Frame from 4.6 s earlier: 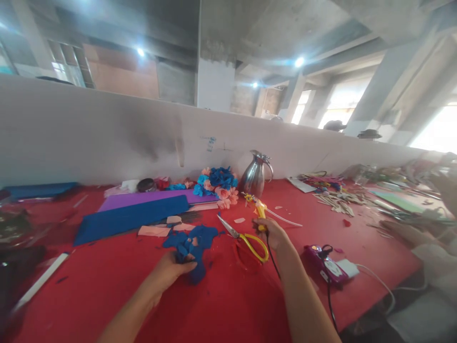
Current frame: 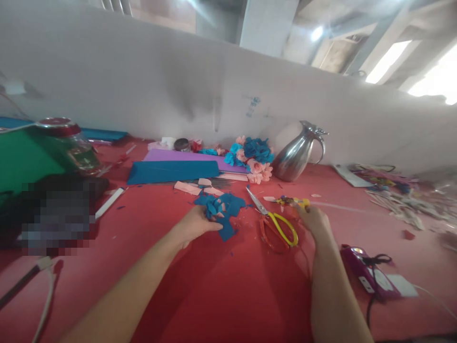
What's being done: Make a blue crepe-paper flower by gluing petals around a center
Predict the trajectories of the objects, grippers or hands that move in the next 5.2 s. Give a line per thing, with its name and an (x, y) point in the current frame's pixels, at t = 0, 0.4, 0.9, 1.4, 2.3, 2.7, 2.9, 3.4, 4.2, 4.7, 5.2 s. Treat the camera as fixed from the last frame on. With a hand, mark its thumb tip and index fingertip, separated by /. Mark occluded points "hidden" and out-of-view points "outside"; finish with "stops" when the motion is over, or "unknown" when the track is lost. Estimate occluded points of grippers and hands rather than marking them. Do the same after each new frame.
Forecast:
blue crepe-paper flower: (214, 209) (220, 208) (212, 194) (217, 197) (226, 201) (226, 199) (226, 199) (226, 199) (228, 202) (227, 200) (224, 197)
left hand: (223, 226)/(221, 217) (228, 224)/(218, 215) (220, 202)/(219, 206) (223, 205)/(223, 210) (226, 208)/(223, 216) (225, 207)/(225, 214) (225, 208)/(226, 214) (223, 210)/(227, 212) (224, 215)/(230, 214) (226, 212)/(229, 209) unknown

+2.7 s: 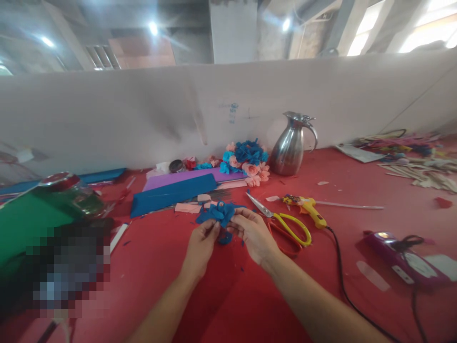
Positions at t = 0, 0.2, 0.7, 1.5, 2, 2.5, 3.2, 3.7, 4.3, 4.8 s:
blue crepe-paper flower: (222, 214) (222, 214) (222, 214) (226, 216) (224, 215) (217, 213) (214, 212) (213, 221) (215, 219) (220, 218)
right hand: (230, 216)/(230, 216) (227, 220)/(230, 217) (223, 224)/(227, 220) (221, 224)/(219, 224) (216, 228)/(219, 223) (225, 220)/(227, 226) (227, 220)/(228, 218) (221, 222)/(223, 224) (221, 223)/(220, 222) (225, 227)/(223, 218)

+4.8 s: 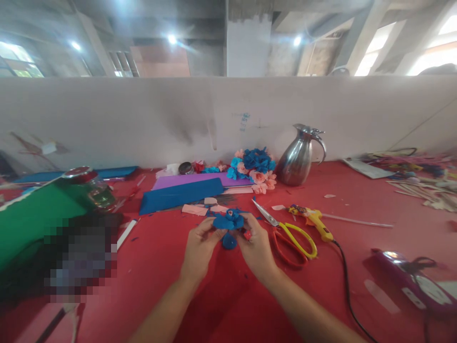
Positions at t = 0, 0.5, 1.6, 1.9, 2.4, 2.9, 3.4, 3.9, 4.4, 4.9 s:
blue crepe-paper flower: (229, 221) (228, 222) (226, 225) (218, 219) (216, 216) (214, 214) (218, 217) (220, 222) (221, 230) (221, 229)
left hand: (228, 227)/(229, 220) (227, 231)/(226, 215) (228, 230)/(232, 223) (225, 225)/(226, 219) (223, 223)/(222, 219) (220, 221)/(218, 220) (226, 224)/(225, 221) (224, 226)/(226, 221) (225, 230)/(225, 234) (221, 231)/(226, 236)
right hand: (233, 230)/(232, 221) (234, 232)/(235, 213) (236, 233)/(233, 213) (230, 233)/(231, 214) (231, 233)/(224, 216) (236, 229)/(224, 221) (230, 226)/(226, 224) (232, 235)/(221, 236) (247, 222)/(242, 223) (232, 227)/(235, 228)

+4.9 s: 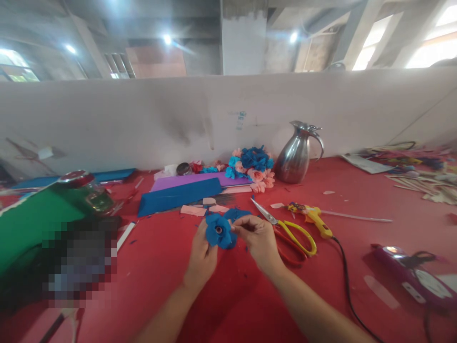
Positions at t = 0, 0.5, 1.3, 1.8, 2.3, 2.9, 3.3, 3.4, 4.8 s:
blue crepe-paper flower: (218, 230) (221, 220) (225, 219) (231, 218) (229, 218) (226, 219) (224, 217) (224, 217) (230, 219)
left hand: (219, 232)/(224, 236) (224, 225)/(228, 222) (231, 229)/(233, 224) (232, 231)/(236, 227) (227, 228)/(228, 236) (227, 229)/(227, 232) (227, 227)/(224, 236) (227, 228)/(224, 235) (231, 233)/(229, 234)
right hand: (229, 227)/(233, 228) (229, 228)/(230, 232) (224, 229)/(226, 232) (230, 226)/(229, 235) (226, 227)/(228, 235) (224, 233)/(233, 229) (224, 231)/(226, 226) (224, 231)/(224, 228) (226, 230)/(231, 235)

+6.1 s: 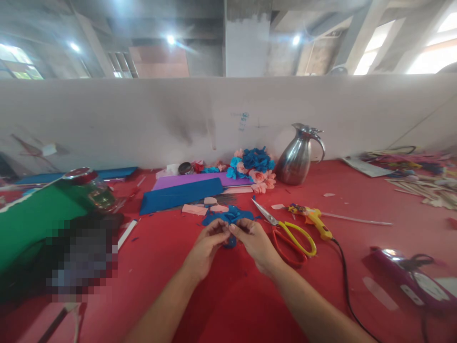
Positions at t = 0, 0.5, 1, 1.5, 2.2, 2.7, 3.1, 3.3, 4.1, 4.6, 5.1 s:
blue crepe-paper flower: (233, 215) (236, 213) (234, 214) (233, 216) (232, 216) (231, 225) (228, 231) (228, 230) (229, 231) (229, 230) (233, 222)
left hand: (232, 231)/(229, 230) (236, 235)/(234, 238) (235, 235)/(233, 238) (233, 231)/(232, 236) (233, 232)/(231, 237) (228, 234)/(232, 234) (225, 234)/(227, 244) (225, 234)/(228, 243) (227, 233)/(230, 236) (223, 232)/(222, 226) (233, 231)/(237, 232)
right hand: (228, 225)/(231, 234) (233, 220)/(236, 229) (229, 224)/(235, 235) (229, 227)/(233, 233) (230, 227)/(232, 232) (233, 231)/(233, 240) (232, 233)/(228, 244) (232, 232)/(228, 242) (233, 233)/(227, 242) (234, 233)/(231, 244) (234, 229)/(231, 238)

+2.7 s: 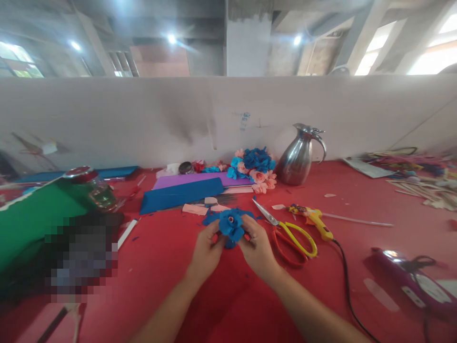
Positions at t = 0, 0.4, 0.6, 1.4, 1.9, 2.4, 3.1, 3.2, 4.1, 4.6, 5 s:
blue crepe-paper flower: (231, 225) (229, 231) (229, 230) (230, 231) (230, 230) (234, 222) (232, 227) (232, 227) (226, 238) (228, 247) (238, 214)
left hand: (229, 234)/(233, 234) (226, 234)/(228, 244) (226, 234)/(228, 243) (228, 233)/(231, 236) (224, 232)/(222, 226) (234, 231)/(237, 232) (230, 232)/(235, 231) (230, 232)/(235, 232) (230, 233)/(233, 238) (229, 240)/(233, 235) (231, 231)/(237, 231)
right hand: (234, 231)/(234, 240) (233, 233)/(229, 244) (233, 232)/(229, 242) (234, 233)/(228, 242) (235, 233)/(231, 244) (235, 229)/(231, 238) (235, 230)/(236, 243) (235, 231)/(235, 243) (233, 235)/(224, 240) (233, 239)/(222, 242) (235, 223)/(234, 229)

